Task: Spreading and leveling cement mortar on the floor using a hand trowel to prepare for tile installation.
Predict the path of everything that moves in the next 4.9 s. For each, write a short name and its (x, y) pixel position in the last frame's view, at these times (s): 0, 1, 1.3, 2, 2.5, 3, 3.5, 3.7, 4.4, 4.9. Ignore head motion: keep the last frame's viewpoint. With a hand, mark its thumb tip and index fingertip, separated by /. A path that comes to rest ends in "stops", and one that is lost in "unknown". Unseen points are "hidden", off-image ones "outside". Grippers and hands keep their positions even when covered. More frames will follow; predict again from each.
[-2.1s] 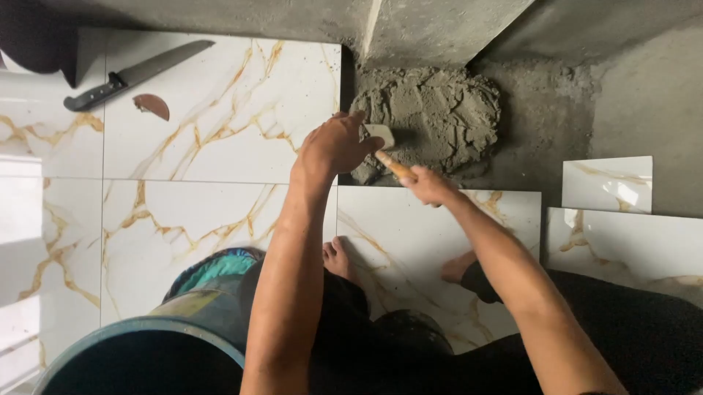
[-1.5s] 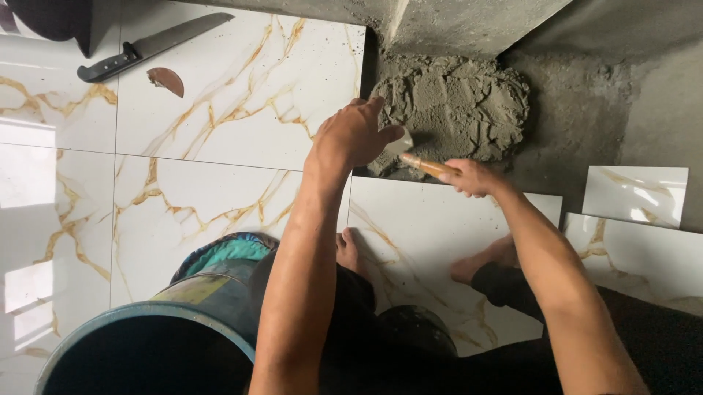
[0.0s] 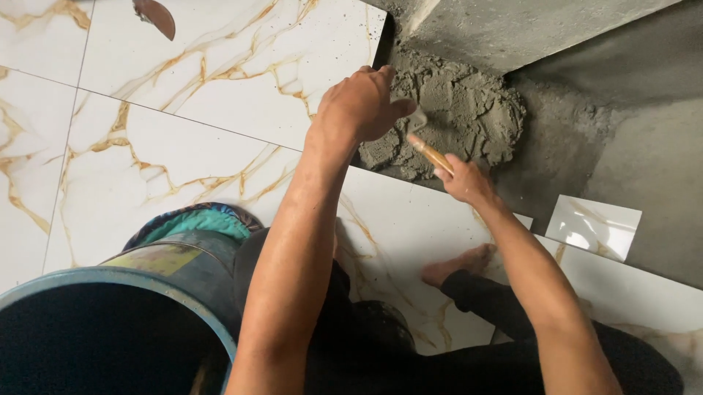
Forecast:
hand trowel with wooden handle: (416, 139) (511, 130) (464, 133) (464, 142) (430, 132) (440, 120) (417, 125) (412, 122) (408, 105) (404, 144)
left hand: (416, 103)/(390, 79) (407, 101)/(385, 69) (420, 102)/(397, 71) (415, 98)/(395, 66) (405, 94)/(382, 60) (396, 93)/(376, 59) (398, 94)/(379, 60) (399, 97)/(380, 62) stops
right hand: (438, 169)/(444, 169) (491, 157)/(496, 163) (446, 163)/(454, 168) (457, 180)/(462, 182) (422, 161)/(416, 168) (429, 140)/(421, 150) (420, 143)/(412, 149) (412, 142)/(408, 148) (419, 127)/(421, 132) (417, 170)/(417, 179)

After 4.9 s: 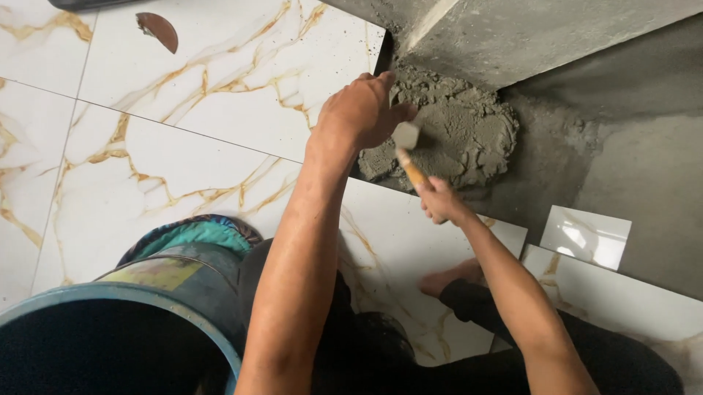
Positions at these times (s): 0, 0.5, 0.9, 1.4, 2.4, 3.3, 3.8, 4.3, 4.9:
hand trowel with wooden handle: (405, 157) (405, 168) (396, 173) (403, 177) (415, 112) (401, 143) (392, 192) (423, 136) (425, 163)
right hand: (418, 183)/(418, 192) (418, 196)/(417, 196) (417, 201)/(417, 199) (426, 202)/(438, 200) (435, 150)/(436, 124) (432, 168)/(424, 151) (437, 214)/(420, 193) (440, 165)/(456, 169) (450, 181)/(469, 176)

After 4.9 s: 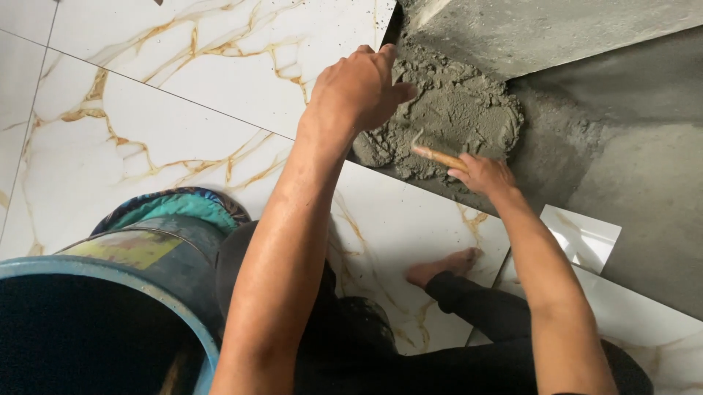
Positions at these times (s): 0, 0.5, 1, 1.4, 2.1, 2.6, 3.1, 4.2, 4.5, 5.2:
hand trowel with wooden handle: (424, 150) (414, 146) (410, 160) (441, 112) (422, 131) (419, 145) (420, 116) (404, 168) (396, 176) (406, 178)
left hand: (418, 87)/(394, 55) (410, 83)/(382, 51) (411, 83)/(386, 48) (406, 87)/(382, 47) (404, 85)/(381, 47) (406, 84)/(381, 47) (409, 85)/(383, 48) (411, 84)/(384, 60) (412, 80)/(387, 55) (414, 76)/(386, 49)
right hand: (448, 172)/(468, 168) (438, 169)/(452, 161) (437, 181)/(450, 172) (445, 150)/(457, 149) (444, 159)/(455, 144) (446, 171)/(455, 156) (437, 147)/(446, 138) (418, 199)/(434, 201) (420, 207)/(436, 205) (417, 215)/(432, 222)

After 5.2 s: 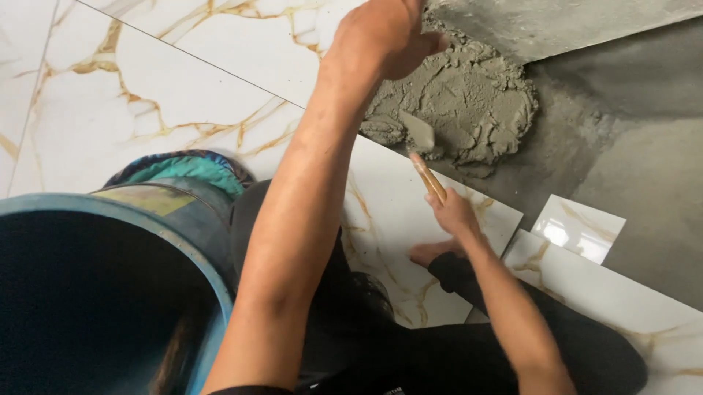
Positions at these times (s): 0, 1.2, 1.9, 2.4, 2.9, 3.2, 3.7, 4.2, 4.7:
hand trowel with wooden handle: (418, 157) (434, 155) (403, 148) (415, 158) (414, 172) (420, 176) (408, 164) (409, 161) (399, 160)
left hand: (445, 42)/(418, 12) (447, 49)/(420, 21) (446, 46)/(423, 1) (447, 46)/(420, 9) (450, 52)/(419, 28) (451, 51)/(415, 41) (449, 53)/(418, 31) (453, 49)/(404, 56) (449, 49)/(403, 48)
right hand: (428, 195)/(442, 203) (420, 186)/(417, 198) (409, 188)/(422, 194) (440, 186)/(454, 186) (436, 206)/(448, 208) (436, 213)/(447, 218) (408, 202)/(418, 211) (411, 199)/(422, 208) (402, 199)/(412, 205)

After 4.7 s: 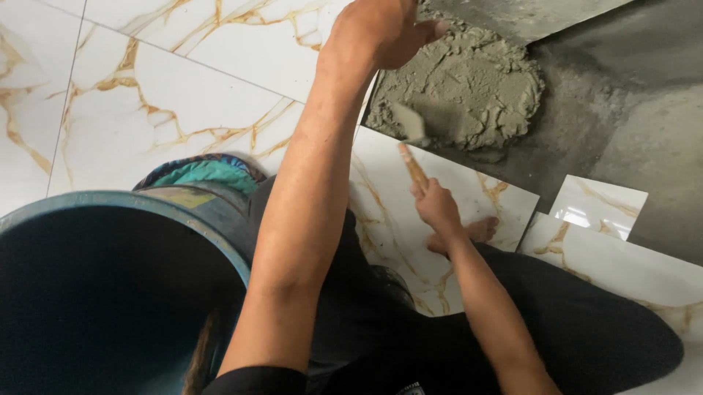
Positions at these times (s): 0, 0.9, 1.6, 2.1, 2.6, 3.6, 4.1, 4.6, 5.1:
hand trowel with wooden handle: (406, 149) (400, 150) (402, 152) (410, 149) (408, 154) (409, 152) (411, 154) (430, 147) (417, 149)
left hand: (445, 28)/(401, 34) (445, 30)/(419, 4) (447, 31)/(404, 35) (449, 31)/(413, 22) unknown
right hand: (412, 187)/(423, 193) (405, 187)/(419, 194) (424, 184)/(436, 182) (439, 178)/(450, 176) (436, 183)/(443, 177) (435, 181)/(442, 173) (444, 180)/(452, 174) (449, 182)/(455, 178) (427, 185)/(434, 188)

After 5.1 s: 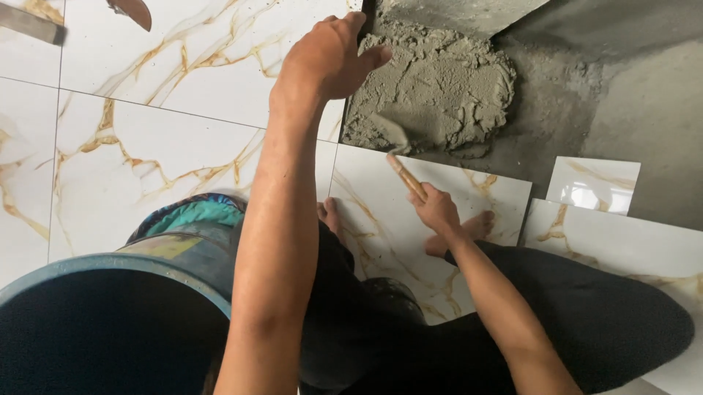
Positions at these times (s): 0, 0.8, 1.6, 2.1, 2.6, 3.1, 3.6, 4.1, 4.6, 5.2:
hand trowel with wooden handle: (395, 159) (392, 134) (395, 127) (391, 139) (394, 135) (392, 143) (392, 153) (394, 160) (401, 160) (392, 162)
right hand: (410, 194)/(418, 194) (405, 172)/(417, 174) (414, 159)/(424, 154) (415, 168)/(423, 156) (415, 164)/(425, 154) (417, 171)/(425, 156) (419, 177)/(425, 160) (425, 182)/(429, 164) (433, 183)/(439, 167) (430, 178)/(433, 167)

